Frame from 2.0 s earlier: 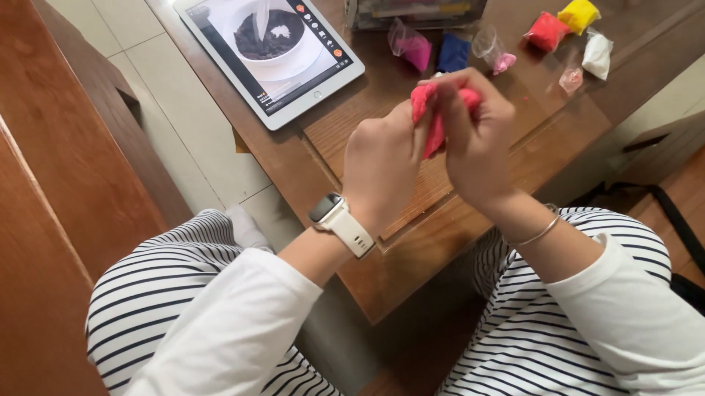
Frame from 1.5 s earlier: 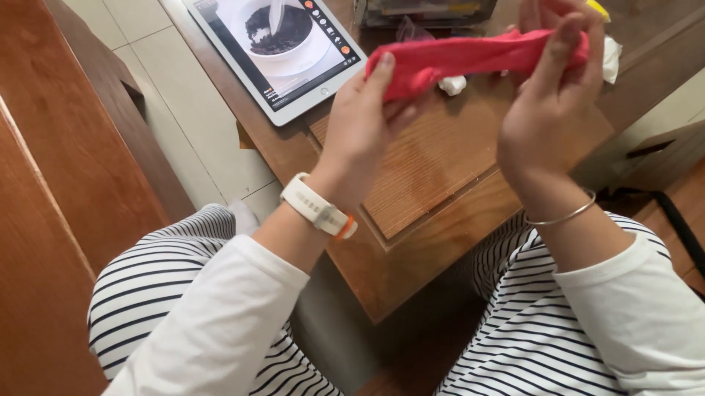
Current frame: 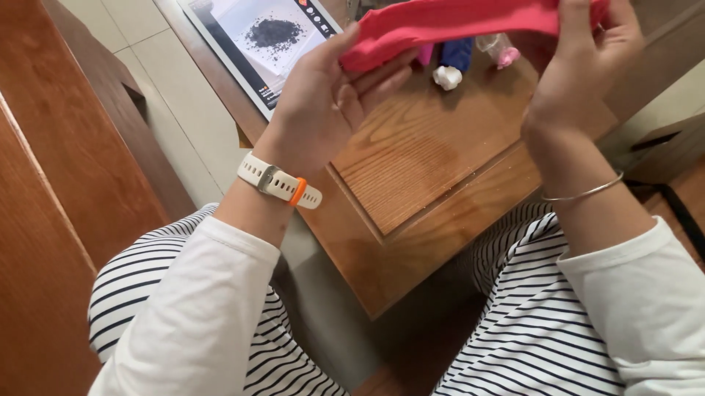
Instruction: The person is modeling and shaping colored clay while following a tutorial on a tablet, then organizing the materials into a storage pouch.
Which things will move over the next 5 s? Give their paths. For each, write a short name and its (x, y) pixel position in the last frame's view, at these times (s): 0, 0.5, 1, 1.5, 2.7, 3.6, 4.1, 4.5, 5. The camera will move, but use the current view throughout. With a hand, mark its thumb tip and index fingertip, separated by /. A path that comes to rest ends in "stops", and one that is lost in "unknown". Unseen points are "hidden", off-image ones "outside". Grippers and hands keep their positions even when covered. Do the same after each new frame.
coral-red clay lump: (468, 20) (412, 89) (415, 101) (433, 64) (442, 70) (441, 73) (433, 69) (497, 23) (429, 59)
left hand: (358, 27)/(389, 23) (404, 71)/(420, 90) (440, 109)/(433, 112) (410, 66)/(422, 73) (431, 88)/(444, 62) (461, 99)/(459, 67) (425, 79)/(430, 60) (425, 92)/(426, 62) (437, 74)/(446, 64)
right hand: outside/(576, 30) (390, 126)/(443, 14) (416, 125)/(401, 74) (489, 21)/outside (450, 53)/(433, 61) (448, 66)/(457, 28) (453, 58)/(452, 27) outside (415, 103)/outside

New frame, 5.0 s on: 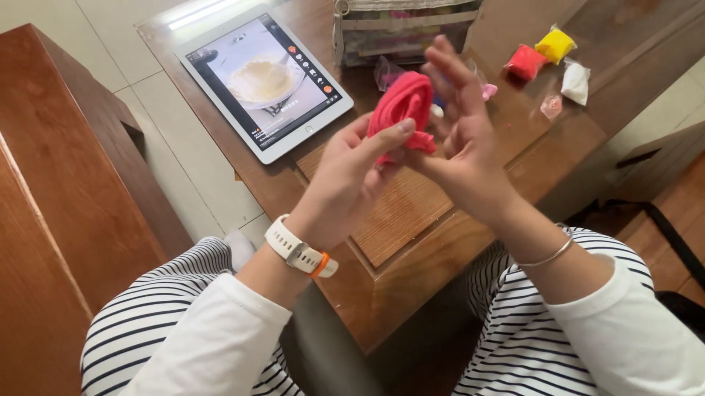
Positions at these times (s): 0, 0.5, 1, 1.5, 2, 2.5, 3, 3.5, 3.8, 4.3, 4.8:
coral-red clay lump: (402, 112) (413, 123) (437, 115) (411, 138) (448, 111) (399, 154) (385, 172) (406, 139) (405, 156) (378, 143) (386, 154)
left hand: (409, 127)/(419, 115) (403, 134)/(408, 104) (419, 150)/(393, 97) (405, 131)/(418, 126) (410, 158)/(413, 140) (416, 147)/(425, 146) (393, 176)/(397, 141) (375, 159)/(387, 130) (378, 104)/(378, 141) (386, 140)/(382, 120) (388, 157)/(385, 129)
right hand: (392, 150)/(428, 57) (438, 122)/(446, 94) (463, 93)/(478, 58) (420, 141)/(422, 112) (484, 63)/(504, 36) (391, 174)/(399, 101) (396, 188)/(391, 150) (450, 111)/(452, 96) (413, 149)/(419, 127) (378, 169)/(392, 92) (385, 157)/(392, 141)

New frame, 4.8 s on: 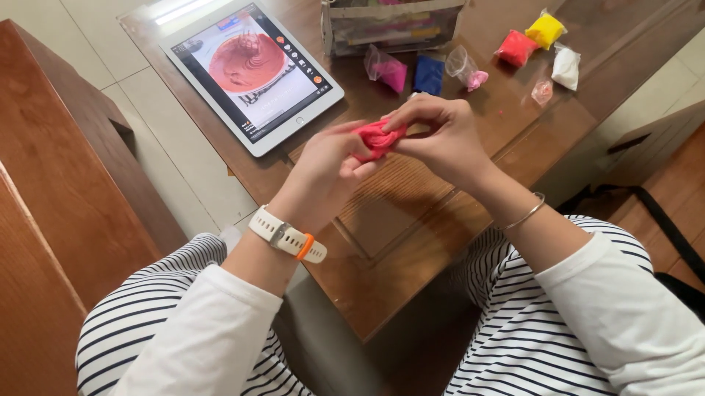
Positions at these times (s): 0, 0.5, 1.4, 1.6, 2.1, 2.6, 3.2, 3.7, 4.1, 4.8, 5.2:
coral-red clay lump: (378, 137) (384, 143) (506, 77) (484, 109) (465, 130) (475, 132) stops
small coral-red clay ball: hidden hidden (295, 108) (322, 105) (347, 156) (361, 138) (386, 169) hidden hidden (439, 179) (437, 164)
left hand: (381, 145)/(377, 118) (387, 145)/(387, 132) (307, 89)/(291, 95) (334, 96)/(339, 91) (367, 119)/(344, 106) (385, 143)/(356, 97) (414, 166)/(410, 131) (391, 124)/(423, 100) (376, 105)/(450, 112) (443, 126)/(471, 121) (404, 158)/(429, 98)
right hand: (378, 146)/(385, 129) (380, 164)/(373, 122) (503, 54)/(521, 31) (503, 70)/(488, 75) (464, 137)/(465, 104) (480, 104)/(472, 84) (448, 138)/(448, 90) (362, 227)/(361, 178) (393, 250)/(348, 228) (432, 150)/(430, 71) (416, 197)/(385, 115)

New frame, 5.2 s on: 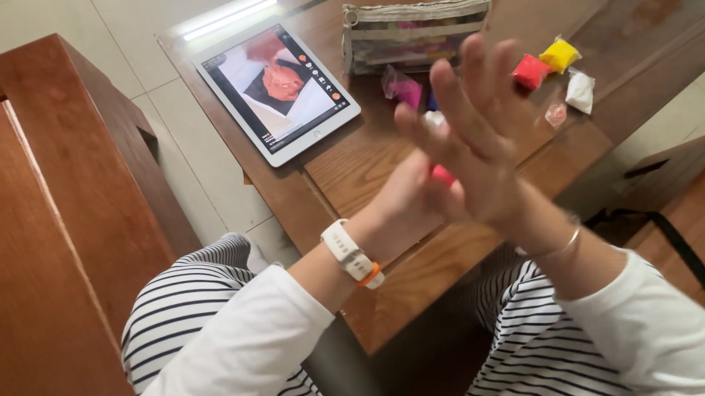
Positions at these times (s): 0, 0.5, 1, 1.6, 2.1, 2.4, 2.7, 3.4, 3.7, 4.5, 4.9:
small coral-red clay ball: (443, 175) (448, 146) (424, 155) (411, 167) (407, 156) (408, 179) (416, 178) (433, 176) (420, 174) (390, 170) (411, 179)
left hand: (411, 169)/(437, 114) (439, 112)/(487, 126) (402, 111)/(455, 125) (361, 101)/(436, 90) (394, 107)/(428, 95) (387, 109)/(424, 93) (341, 89)/(382, 76) (418, 149)/(425, 176) (355, 110)/(412, 94) (347, 99)/(409, 80) (405, 127)/(437, 117)
right hand: (421, 205)/(394, 127) (422, 144)/(428, 33) (440, 126)/(437, 26) (423, 141)/(390, 130) (418, 130)/(391, 72) (383, 179)/(398, 97) (362, 195)/(349, 123) (432, 176)/(401, 120) (399, 265)/(373, 196) (391, 220)/(355, 178) (399, 221)/(371, 140)

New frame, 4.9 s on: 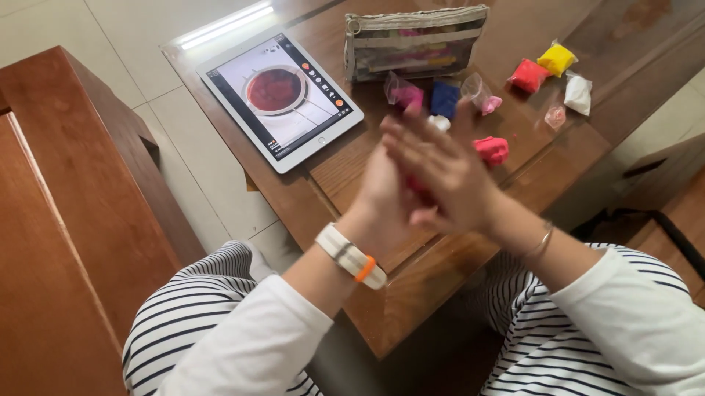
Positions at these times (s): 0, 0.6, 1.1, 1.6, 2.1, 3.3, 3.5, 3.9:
small coral-red clay ball: (416, 185) (394, 206) (386, 196) (379, 186) (371, 175) (377, 181) (390, 162) (382, 179)
left hand: (410, 133)/(440, 122) (370, 125)/(423, 108) (380, 122)/(430, 127) (392, 134)/(406, 118) (327, 122)/(380, 97) (356, 125)/(405, 104) (358, 120)/(410, 106) (359, 116)/(407, 101)
right hand: (407, 226)/(378, 147) (379, 258)/(356, 225) (379, 259)/(345, 225) (384, 233)/(357, 197) (398, 240)/(367, 207) (386, 268)/(360, 226) (403, 208)/(375, 135) (423, 186)/(432, 116)

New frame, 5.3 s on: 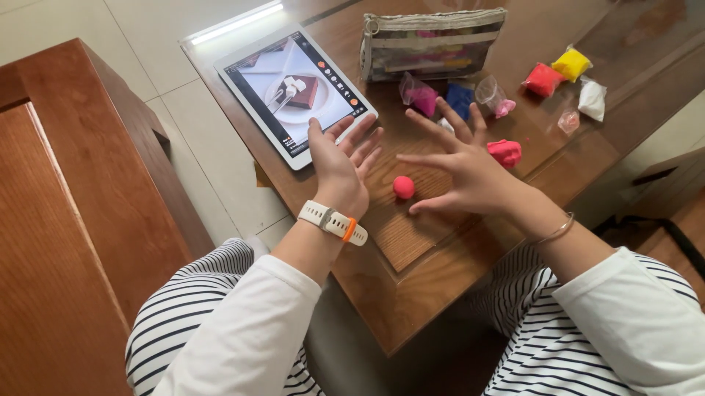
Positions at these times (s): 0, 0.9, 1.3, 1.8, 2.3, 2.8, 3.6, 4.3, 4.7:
left hand: (313, 123)/(351, 119) (377, 25)/(368, 29) (365, 29)/(369, 28) (367, 31)/(371, 37) (395, 43)/(380, 20) (389, 90)/(409, 65) (395, 90)/(386, 30) (388, 78)/(374, 28) (384, 81)/(373, 29)
right hand: (411, 210)/(397, 161) (378, 4)/(383, 6) (359, 6)/(365, 12) (424, 27)/(438, 16) (457, 5)/(462, 2) (401, 56)/(394, 53) (385, 51)/(385, 55) (390, 61)/(401, 61) (384, 35)/(404, 52)

